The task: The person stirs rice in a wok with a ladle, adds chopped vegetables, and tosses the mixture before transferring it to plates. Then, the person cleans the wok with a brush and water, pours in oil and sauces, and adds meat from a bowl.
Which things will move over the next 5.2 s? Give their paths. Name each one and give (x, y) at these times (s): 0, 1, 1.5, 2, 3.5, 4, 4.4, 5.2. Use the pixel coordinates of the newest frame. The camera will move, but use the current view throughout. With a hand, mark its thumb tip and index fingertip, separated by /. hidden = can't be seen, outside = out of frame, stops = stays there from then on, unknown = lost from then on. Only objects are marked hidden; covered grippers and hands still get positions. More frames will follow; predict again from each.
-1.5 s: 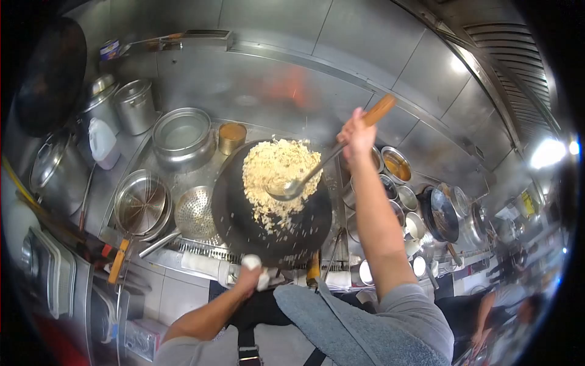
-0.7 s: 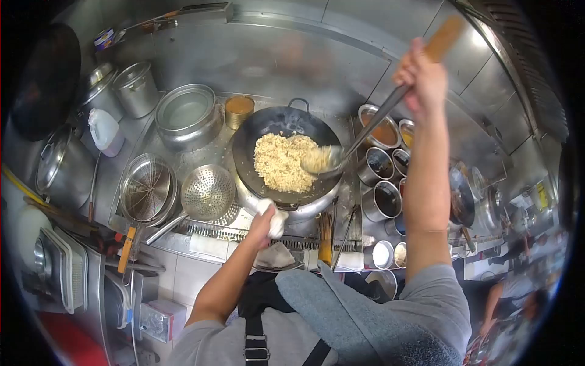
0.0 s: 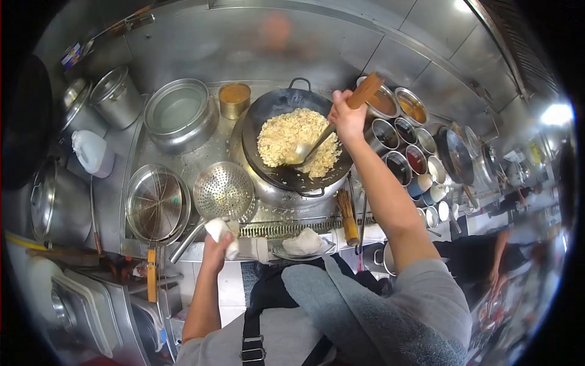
steel ladle with wooden handle: (327, 133) (339, 108) (355, 120) (357, 123) (342, 140) (339, 183) stops
white folded cloth: (222, 234) (229, 247) (259, 233) (304, 198) (308, 232) (320, 230) (391, 268) (417, 352)
left hand: (228, 230)/(226, 220) (239, 245)/(237, 241) (260, 224)/(265, 224) (307, 189)/(307, 190) (312, 221)/(315, 226) (326, 222)/(325, 225) (402, 265)/(397, 263) (421, 355)/(419, 350)
right hand: (335, 87)/(338, 98) (346, 53)/(350, 65) (378, 82)/(380, 91) (382, 72)/(384, 81) (364, 117)/(368, 121) (410, 326)/(408, 325) outside outside

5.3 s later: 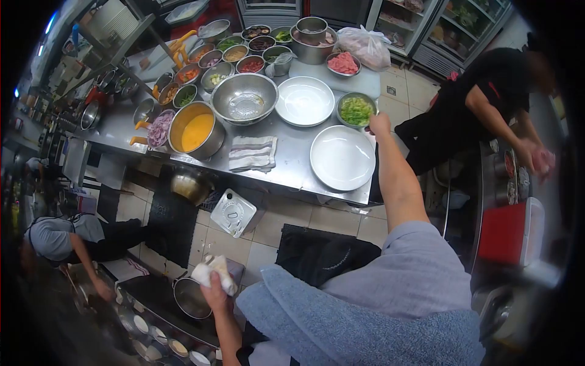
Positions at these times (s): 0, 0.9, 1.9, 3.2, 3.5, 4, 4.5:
white folded cloth: (214, 274) (201, 315) outside (186, 305) (250, 188) (213, 247) outside
small steel vegetable bowl: (356, 111) (194, 297) outside (203, 293) (272, 178) (280, 152) hidden
left hand: (213, 270)/(209, 261) (199, 310)/(191, 307) outside (194, 299)/(184, 293) (257, 184)/(246, 177) (217, 239)/(213, 234) outside
right hand: (369, 112)/(371, 117) (191, 272)/(189, 271) outside (264, 256)/(252, 259) (327, 218)/(318, 217) (279, 222)/(270, 226) outside

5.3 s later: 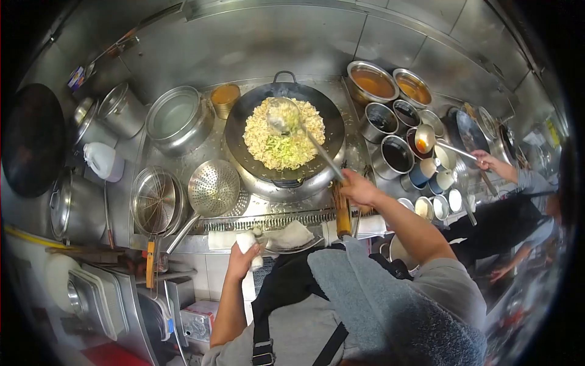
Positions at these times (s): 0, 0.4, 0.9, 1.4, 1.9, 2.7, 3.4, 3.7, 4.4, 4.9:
black wok: (284, 131) (284, 131) (285, 131) (284, 147) (287, 139) (281, 131) (281, 129) (281, 150) (275, 142) (274, 149)
steel ladle with wooden handle: (318, 148) (330, 150) (342, 131) (334, 142) (328, 180) (320, 75) (291, 75) (328, 66) (301, 113) (301, 93)
white folded cloth: (250, 247) (253, 218) (283, 191) (283, 212) (285, 200) (278, 183) (276, 185) (280, 205) (275, 203) (277, 218)
left hand: (258, 243)/(256, 238) (260, 212)/(259, 205) (271, 177)/(285, 180) (280, 195)/(283, 192) (287, 193)/(291, 195) (282, 175)/(284, 176) (281, 175)/(284, 177) (282, 195)/(286, 194) (278, 196)/(281, 197) (280, 209)/(280, 204)
right hand: (342, 188)/(339, 175) (376, 187)/(361, 163) (355, 154)/(352, 125) (370, 178)/(357, 143) (368, 219)/(350, 191) outside (274, 48)/(286, 52) outside (302, 45)/(308, 52) (291, 32)/(303, 37)

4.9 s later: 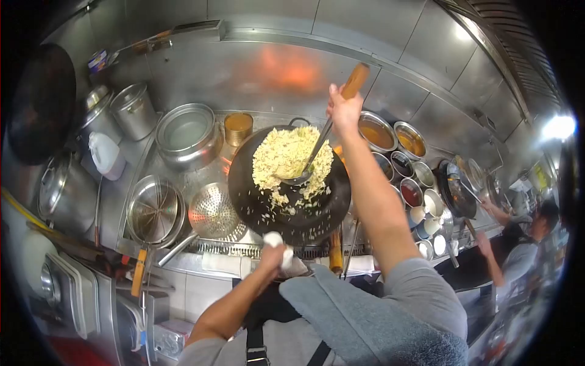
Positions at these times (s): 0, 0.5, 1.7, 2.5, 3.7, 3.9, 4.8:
black wok: (289, 183) (297, 164) (293, 194) (288, 194) (289, 169) (289, 169) (298, 193)
steel ladle with wooden handle: (323, 137) (308, 138) (365, 138) (333, 145) (350, 182) (361, 187) (358, 218)
white folded cloth: (279, 248) (263, 242) (285, 242) (275, 257) (206, 267) (218, 248) (288, 237)
left hand: (284, 239)/(283, 235) (265, 235)/(268, 237) (287, 231)/(290, 231) (282, 254)/(281, 247) (205, 257)/(210, 254) (221, 241)/(222, 237) (291, 222)/(296, 222)
right hand: (330, 83)/(338, 90) (295, 100)/(299, 105) (394, 62)/(396, 76) (348, 88)/(354, 97) (386, 222)/(368, 206) (394, 221)/(374, 203) (392, 246)/(380, 223)

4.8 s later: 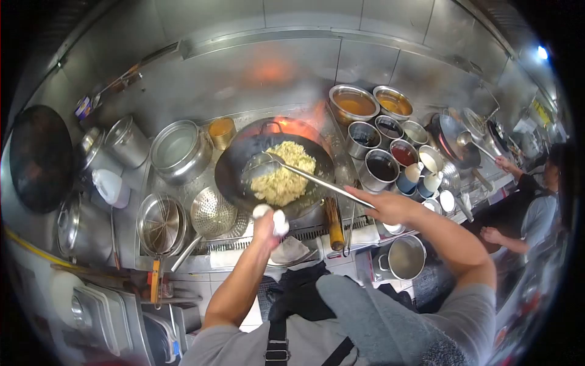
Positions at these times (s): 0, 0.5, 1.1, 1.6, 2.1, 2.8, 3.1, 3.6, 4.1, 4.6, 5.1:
black wok: (274, 176) (278, 182) (272, 162) (269, 156) (273, 155) (273, 155) (273, 155) (272, 155) (270, 163) (274, 163) (273, 176)
steel ladle with wooden handle: (324, 184) (322, 195) (317, 185) (320, 102) (297, 150) (318, 147) (304, 152) (304, 142) (307, 175) (314, 202) (338, 219)
white folded cloth: (272, 219) (277, 250) (268, 205) (263, 207) (236, 271) (233, 280) (242, 266) (267, 206) (268, 212) (270, 211) (271, 231)
left hand: (271, 204)/(276, 203) (280, 241)/(281, 238) (267, 195)/(272, 197) (261, 198)/(262, 199) (242, 265)/(236, 255) (230, 272)/(234, 267) (241, 260)/(243, 256) (258, 195)/(269, 197) (271, 203)/(272, 201) (272, 204)/(276, 204) (270, 215)/(275, 214)
right hand: (370, 207)/(348, 184) (371, 224)/(348, 202) (348, 231)/(341, 205) (341, 180)/(333, 158) (319, 187)/(310, 174) (342, 171)/(332, 158) (321, 173)/(310, 164) (318, 166)/(313, 143) (345, 203)/(326, 183) (360, 230)/(337, 209) (387, 254)/(368, 225)

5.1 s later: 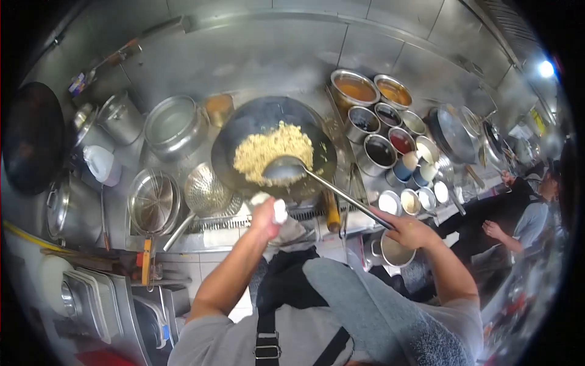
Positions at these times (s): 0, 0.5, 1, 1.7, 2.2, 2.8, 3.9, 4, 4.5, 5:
black wok: (274, 152) (283, 142) (278, 126) (310, 174) (351, 218) (356, 229) (362, 211) (366, 219) (384, 254) (370, 323)
steel ladle with wooden handle: (343, 195) (341, 165) (348, 120) (340, 244) (271, 281) (286, 239) outside outside (301, 312) outside
white folded cloth: (271, 207) (280, 191) (282, 192) (260, 224) (259, 178) (314, 185) (313, 173) (317, 182) (334, 220) (298, 280)
left hand: (271, 190)/(276, 190) (284, 182)/(286, 182) (289, 186)/(284, 179) (269, 221)/(270, 224) (269, 184)/(266, 187) (319, 191)/(316, 191) (318, 178)/(316, 179) (322, 188)/(320, 189) (331, 216)/(332, 220) (298, 290)/(308, 290)
right hand: (390, 233)/(373, 202) (365, 199)/(358, 172) (355, 165)/(361, 132) (335, 275)/(341, 252) (225, 287)/(271, 292) (255, 228)/(277, 242) (277, 361)/outside outside (210, 299)/(250, 322) outside

